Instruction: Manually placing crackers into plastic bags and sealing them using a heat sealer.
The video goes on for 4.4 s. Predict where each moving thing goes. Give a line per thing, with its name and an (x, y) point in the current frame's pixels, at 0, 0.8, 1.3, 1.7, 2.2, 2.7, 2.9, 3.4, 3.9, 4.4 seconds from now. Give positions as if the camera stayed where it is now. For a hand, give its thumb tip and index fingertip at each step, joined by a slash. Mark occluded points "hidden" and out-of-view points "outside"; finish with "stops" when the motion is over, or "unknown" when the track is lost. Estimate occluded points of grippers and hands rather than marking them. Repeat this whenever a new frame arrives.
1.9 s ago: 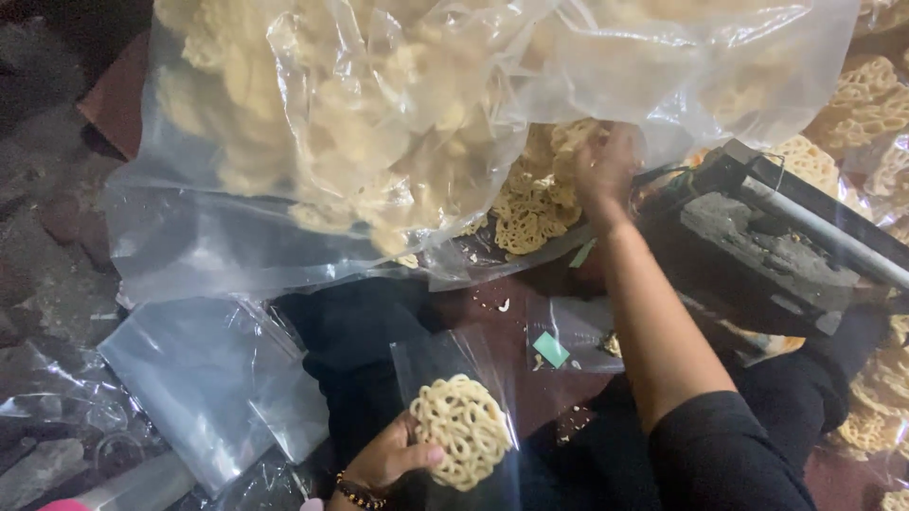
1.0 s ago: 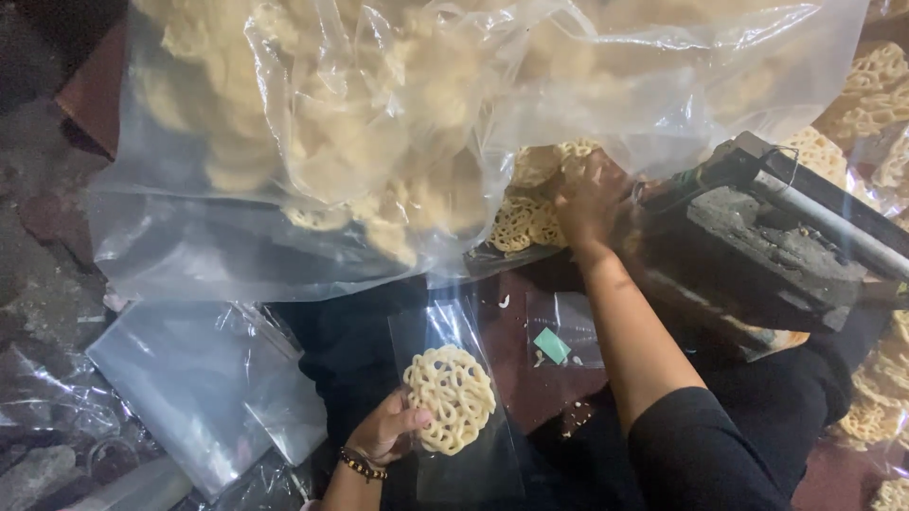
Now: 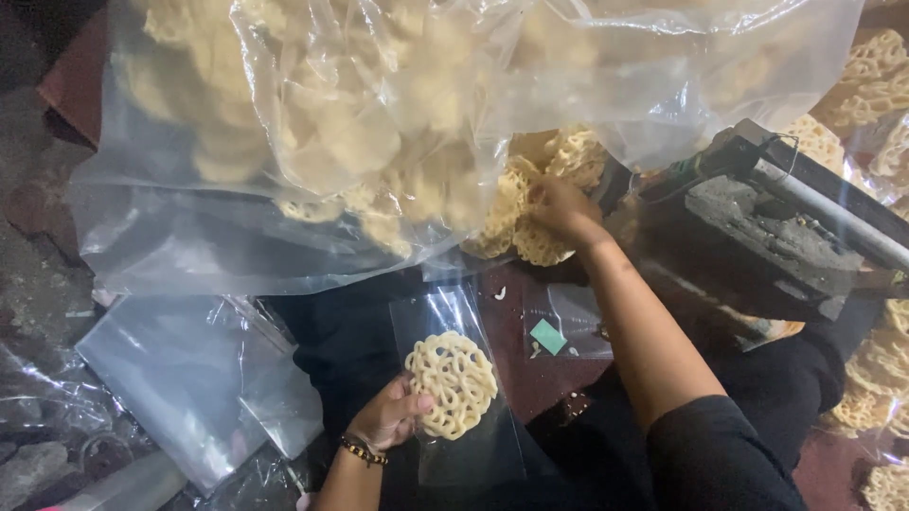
small clear plastic bag of crackers: (452, 383) (453, 382) (451, 381) (453, 380) (456, 381) (454, 375) (457, 371) (486, 382) (603, 455) (591, 471)
small round lattice cracker: hidden hidden hidden hidden hidden hidden hidden (562, 276) (657, 419) (617, 463)
left hand: (427, 405)/(447, 371) (429, 406)/(450, 363) (427, 405)/(450, 369) (430, 404)/(452, 367) (432, 404)/(454, 364) (434, 399)/(452, 368) (437, 398)/(454, 367) (467, 407)/(478, 377) (556, 462)/(580, 427) (570, 470)/(573, 421)
right hand: (530, 220)/(535, 198) (501, 209)/(523, 163) (519, 194)/(515, 157) (473, 209)/(463, 186) (485, 222)/(477, 201) (486, 255)/(489, 223) (490, 246)/(491, 225) (587, 292)/(574, 273) (693, 435)/(661, 396) (640, 451)/(626, 429)

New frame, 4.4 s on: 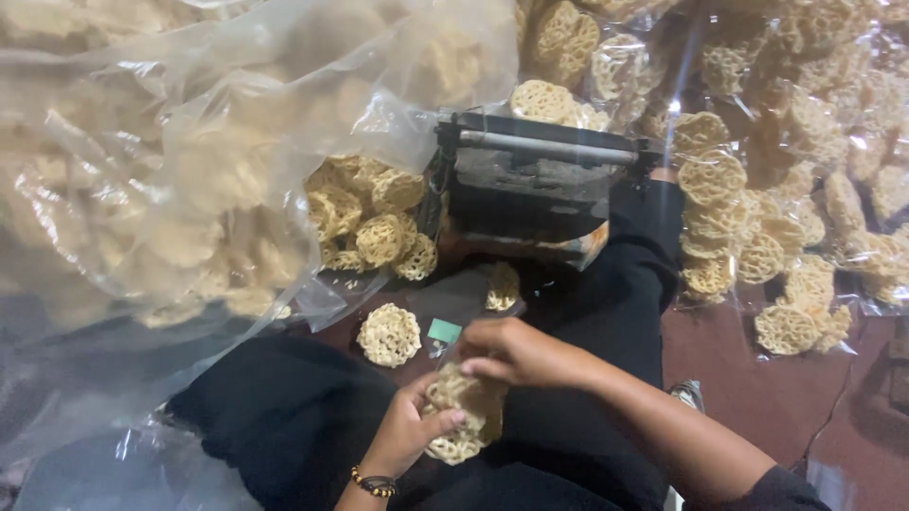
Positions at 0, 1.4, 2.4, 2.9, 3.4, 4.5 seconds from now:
small clear plastic bag of crackers: (463, 409) (353, 382) (392, 432) (414, 435) (423, 442) (360, 424)
round lattice cracker: hidden hidden (375, 230) (406, 322) (435, 260) (359, 260)
left hand: (457, 418)/(456, 379) (345, 382)/(334, 353) (378, 416)/(377, 383) (406, 414)/(410, 372) (423, 446)/(431, 385) (351, 433)/(351, 392)
right hand: (470, 370)/(460, 360) (381, 199)/(380, 161) (375, 265)/(360, 239) (402, 292)/(381, 289) (451, 245)/(438, 224) (373, 251)/(375, 232)

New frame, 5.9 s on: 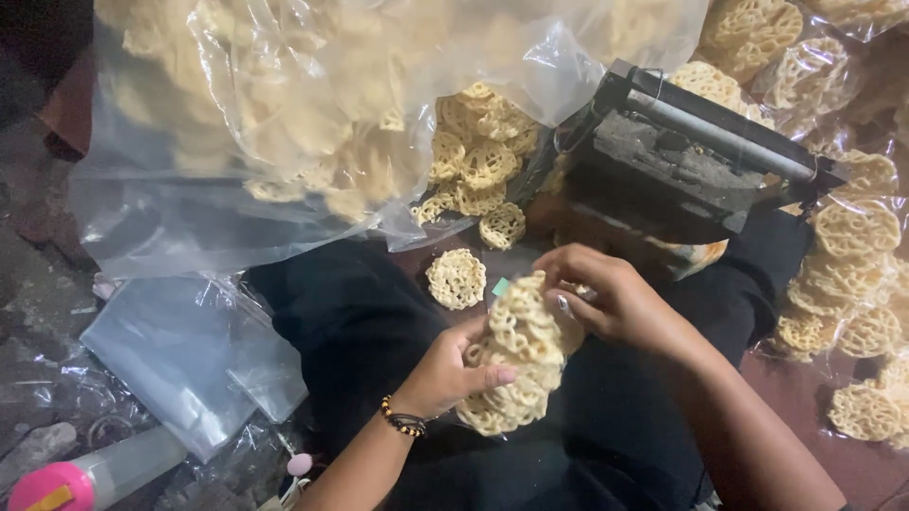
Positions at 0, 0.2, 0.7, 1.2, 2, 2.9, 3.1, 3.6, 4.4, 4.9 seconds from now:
small clear plastic bag of crackers: (511, 372) (510, 382) (505, 392) (520, 345) (559, 315) (557, 336) (554, 353) (575, 332) (657, 230) (659, 225)
round lattice cracker: (527, 317) (518, 331) (514, 350) hidden hidden hidden hidden hidden hidden hidden
left hand: (521, 381)/(521, 324) (510, 380)/(515, 336) (511, 371)/(520, 335) (533, 299)/(547, 249) (531, 268)/(532, 259) (522, 275)/(520, 278) (518, 270)/(514, 277) (540, 282)/(553, 278) (644, 153)/(641, 155) (644, 147)/(641, 151)
right hand: (553, 297)/(545, 291) (540, 341)/(538, 327) (549, 354)/(541, 347) (560, 295)/(564, 286) (618, 265)/(612, 274) (627, 291)/(618, 305) (626, 310)/(623, 327) (641, 327)/(638, 318) (735, 194)/(730, 200) (745, 188)/(740, 194)

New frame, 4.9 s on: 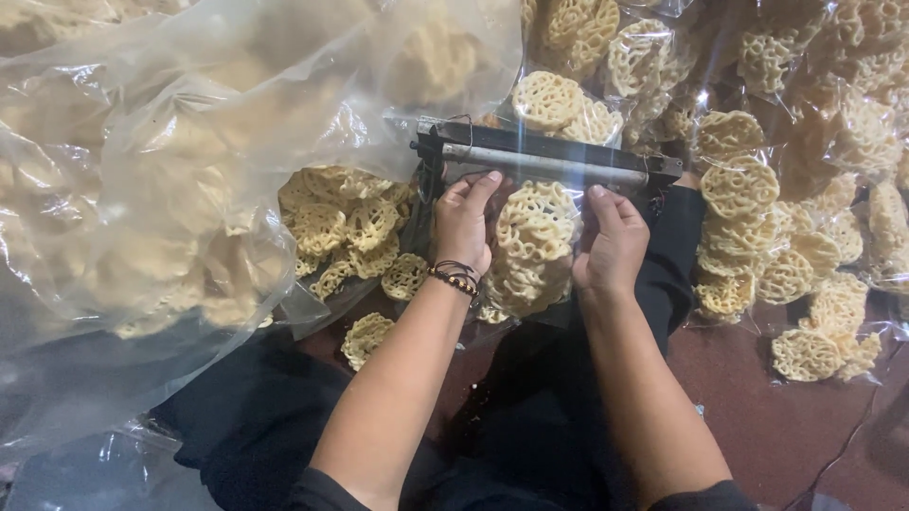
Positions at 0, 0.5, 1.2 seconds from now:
small clear plastic bag of crackers: (534, 244) (505, 364) outside
left hand: (493, 176)/(493, 179) (489, 324)/(494, 317) outside
right hand: (597, 186)/(595, 193) (519, 318)/(513, 311) outside/(473, 490)

